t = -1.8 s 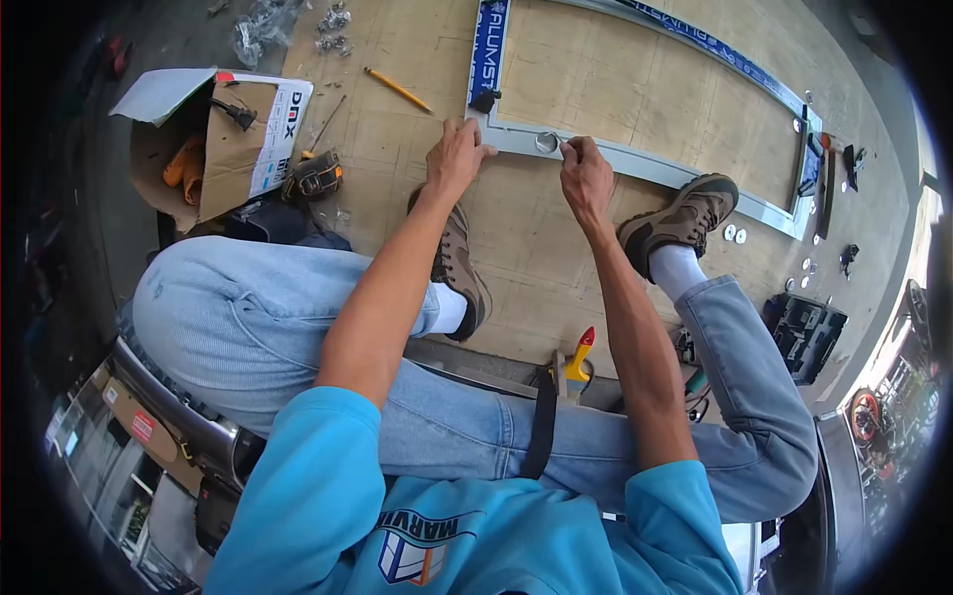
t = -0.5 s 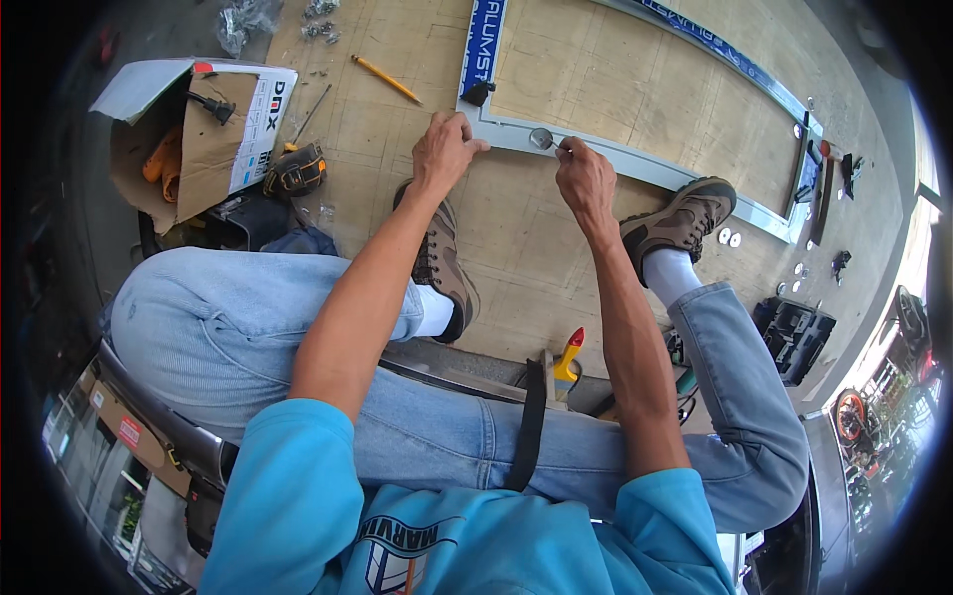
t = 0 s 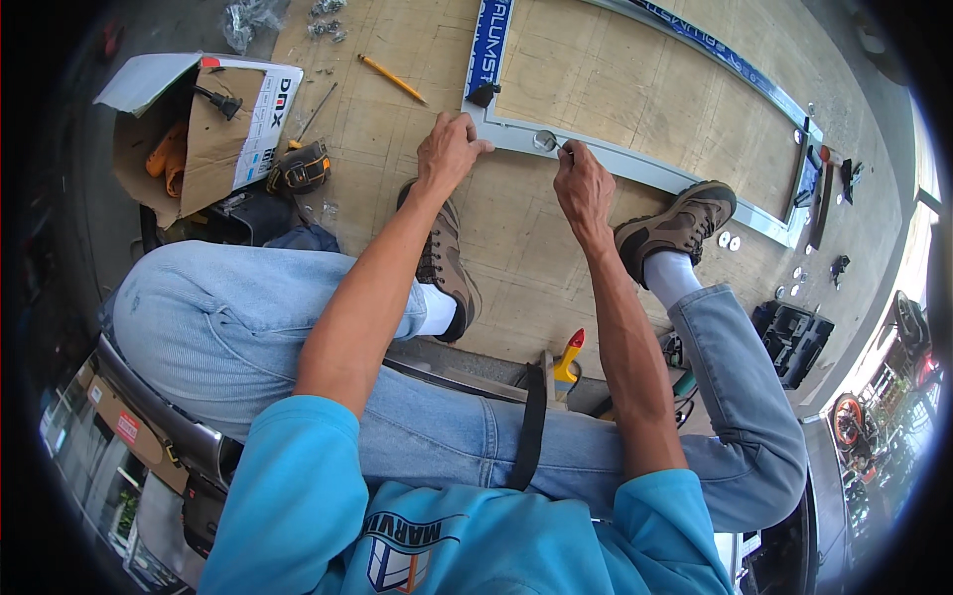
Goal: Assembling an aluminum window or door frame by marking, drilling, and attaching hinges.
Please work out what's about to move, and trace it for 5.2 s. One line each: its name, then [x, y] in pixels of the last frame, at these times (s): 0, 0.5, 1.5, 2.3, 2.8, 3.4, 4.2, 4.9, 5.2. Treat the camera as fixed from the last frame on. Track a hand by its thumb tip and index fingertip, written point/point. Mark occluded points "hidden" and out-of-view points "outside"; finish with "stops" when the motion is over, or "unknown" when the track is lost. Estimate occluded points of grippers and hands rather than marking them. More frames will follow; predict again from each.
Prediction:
small metal hex key: [557, 147] [556, 145] [556, 147] [556, 147] [560, 146] [565, 144] [554, 151] [588, 141] [595, 137]
small round metal disc: [545, 141] [545, 141] [545, 141] [545, 141] [545, 141] [545, 141] [546, 142] [554, 142] [564, 141]
left hand: [491, 146]/[468, 138] [490, 145]/[468, 138] [492, 146]/[469, 138] [489, 147]/[467, 139] [474, 157]/[455, 149] [494, 143]/[473, 133] [528, 143]/[542, 133] [535, 135]/[537, 129] [547, 131]/[547, 124]
right hand: [564, 153]/[569, 153] [563, 151]/[567, 151] [562, 152]/[564, 152] [562, 152]/[563, 152] [541, 162]/[544, 162] [569, 148]/[569, 147] [564, 156]/[560, 155] [596, 152]/[592, 152] [600, 149]/[597, 150]

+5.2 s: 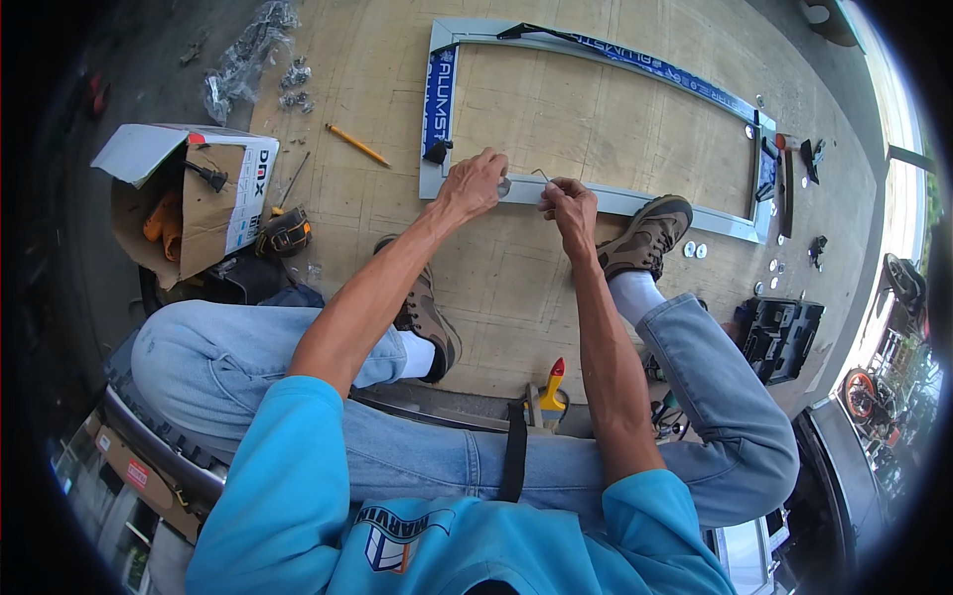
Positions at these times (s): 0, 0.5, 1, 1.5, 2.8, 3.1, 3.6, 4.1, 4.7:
aluminum window frame: [599, 123] [599, 123] [599, 123] [599, 123] [601, 111] [639, 66] outside hidden hidden
small metal hex key: [542, 174] [516, 173] [608, 155] [842, 266] [839, 202] [821, 219] [857, 105] [724, 311] [679, 282]
small round metal disc: [503, 186] [415, 154] hidden hidden hidden hidden hidden hidden hidden
left hand: [497, 176]/[497, 169] [402, 142]/[407, 141] unknown
right hand: [549, 184]/[546, 185] [514, 178]/[514, 177] [605, 170]/[605, 162] [845, 293]/[846, 276] [843, 235]/[844, 212] [830, 242]/[824, 226] [855, 239]/[843, 185] [721, 319]/[719, 309] [647, 340]/[648, 332]

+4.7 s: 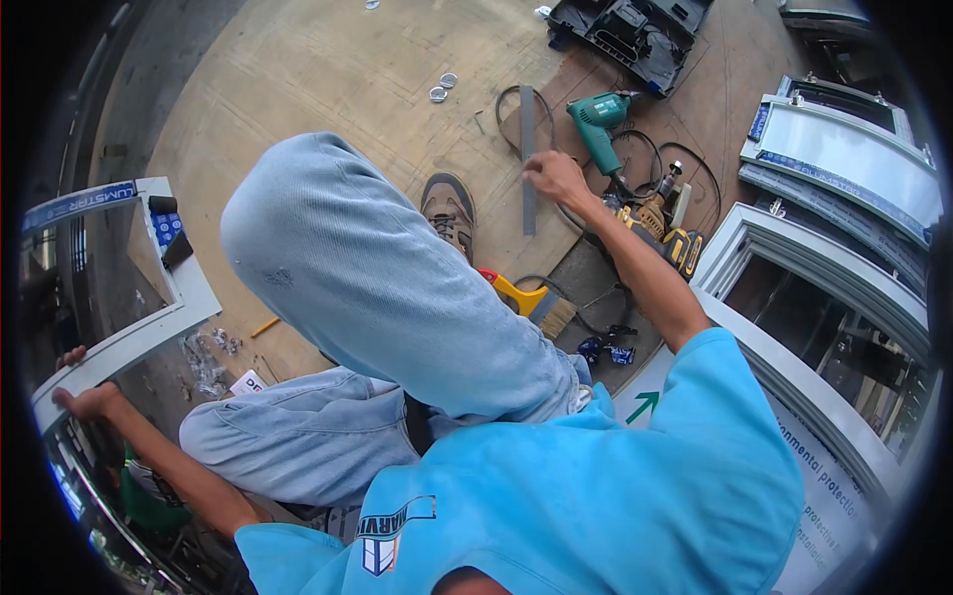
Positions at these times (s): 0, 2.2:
yellow paintbrush with red tip: [532, 302] [347, 252]
right hand: [528, 174]/[527, 169] [367, 241]/[373, 231]

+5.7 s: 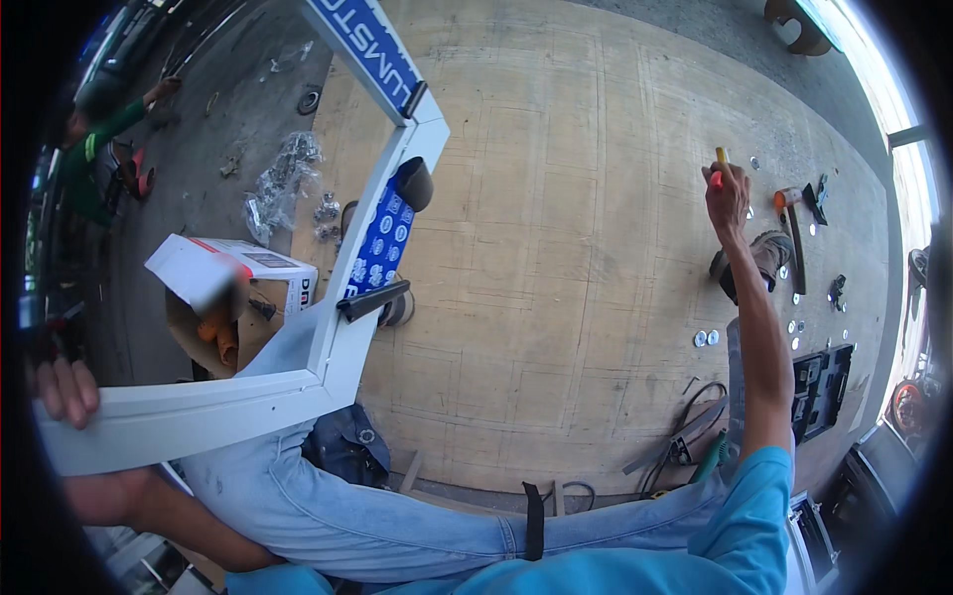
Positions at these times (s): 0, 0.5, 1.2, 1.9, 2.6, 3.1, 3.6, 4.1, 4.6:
aluminum window frame: [238, 223] [427, 232] [574, 268] [614, 255] [598, 262] [587, 264] [575, 251] [574, 252] [588, 244]
yellow paintbrush with red tip: [721, 168] [739, 263] [829, 315] [793, 339] [739, 346] stops
yellow and black cordless drill: hidden [677, 570] [677, 570] [677, 570] [677, 570] [674, 523] [651, 495] [684, 413] [689, 412]
worn yellow corded drill with hole saw: hidden hidden hidden [688, 569] [688, 569] [688, 569] [688, 569] [688, 569] [662, 537]
right hand: [706, 170]/[712, 167] [736, 305]/[743, 288] [824, 311]/[824, 305] [788, 333]/[788, 329] [660, 533]/[674, 532] [644, 522]/[665, 512] [614, 516]/[637, 504] [687, 439]/[699, 439] [614, 517]/[652, 523]

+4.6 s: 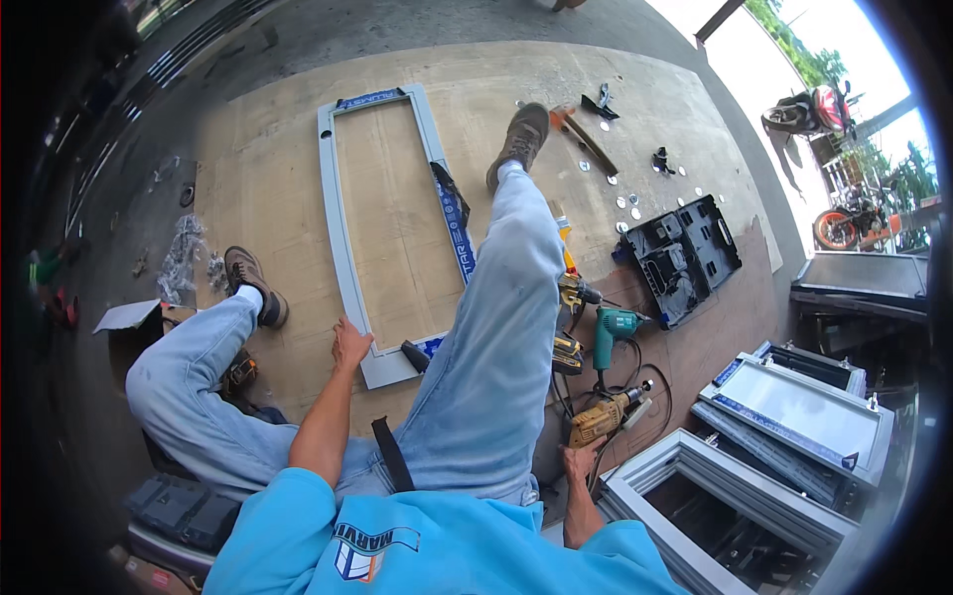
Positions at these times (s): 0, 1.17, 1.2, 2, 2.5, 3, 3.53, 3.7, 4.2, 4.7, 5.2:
worn yellow corded drill with hole saw: [602, 419] [371, 355] [356, 357] hidden [209, 449] [161, 414] [155, 382] [147, 361] [216, 335] [227, 331] [181, 340]
left hand: [370, 336]/[343, 318] [430, 244]/[459, 248] [409, 240]/[440, 241] [179, 131]/[217, 125] [277, 248]/[315, 234] [292, 257]/[311, 250] [293, 267]/[321, 255] [292, 284]/[319, 269] [313, 294]/[332, 277] [323, 300]/[336, 289] [313, 272]/[331, 262]
right hand: [566, 447]/[608, 435] [626, 408]/[624, 383] [627, 399]/[627, 374] [367, 329]/[366, 196] [417, 340]/[384, 265] [379, 331]/[361, 272] [390, 316]/[361, 264] [365, 338]/[348, 281] [406, 322]/[386, 275] [405, 309]/[374, 264] [380, 297]/[366, 265]

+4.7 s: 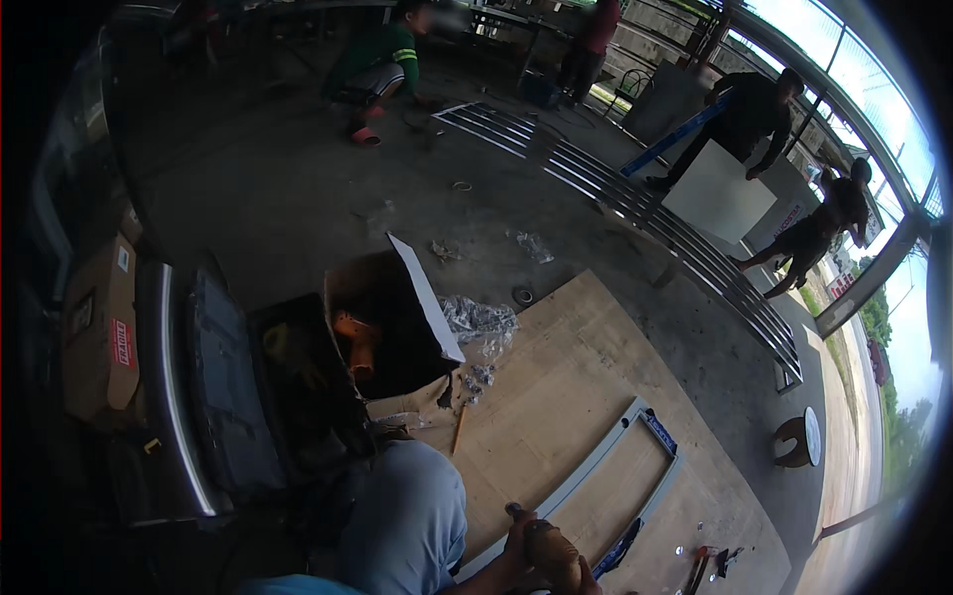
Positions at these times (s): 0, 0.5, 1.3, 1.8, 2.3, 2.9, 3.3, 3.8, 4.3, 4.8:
worn yellow corded drill with hole saw: [551, 552] [566, 548] [551, 593] [554, 593] [542, 593] [523, 592] stops
left hand: [508, 515]/[523, 521] [542, 512]/[558, 523] [530, 565]/[543, 572] [528, 566]/[542, 572] [520, 562]/[538, 571] [507, 558]/[527, 570] stops
right hand: [547, 586]/[568, 549] [580, 592]/[587, 565] outside outside outside/[567, 593] outside/[554, 588] stops

